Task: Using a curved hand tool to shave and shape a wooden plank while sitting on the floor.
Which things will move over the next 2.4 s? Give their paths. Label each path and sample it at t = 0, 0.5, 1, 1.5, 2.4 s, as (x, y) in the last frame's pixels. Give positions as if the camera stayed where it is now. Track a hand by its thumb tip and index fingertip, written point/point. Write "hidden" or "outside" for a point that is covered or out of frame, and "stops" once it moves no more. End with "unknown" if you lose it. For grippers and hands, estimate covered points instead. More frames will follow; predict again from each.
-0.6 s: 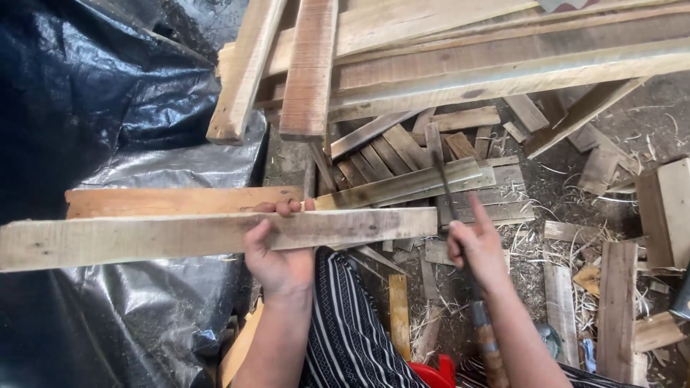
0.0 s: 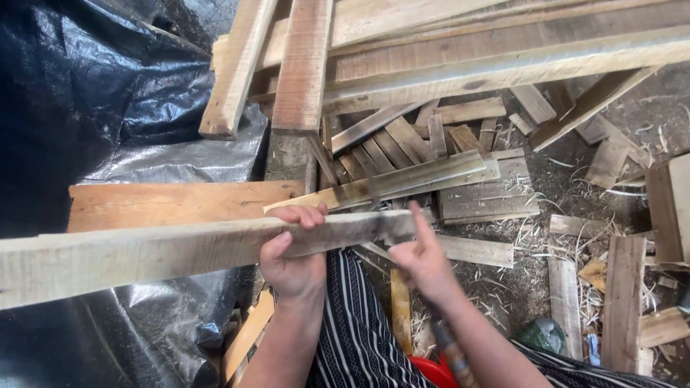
long pale wooden plank: (210, 247) (217, 248) (189, 276) (191, 276) (209, 258)
long-handled curved shaving knife: (425, 296) (456, 291) (440, 295) (414, 304) (450, 297)
left hand: (286, 238)/(292, 220) (259, 243)/(270, 223) (268, 257)/(277, 234) (268, 263)/(281, 240) (232, 250)/(239, 231)
right hand: (391, 247)/(414, 201) (428, 230)/(442, 204) (402, 245)/(404, 201) (385, 269)/(378, 218) (419, 240)/(419, 203)

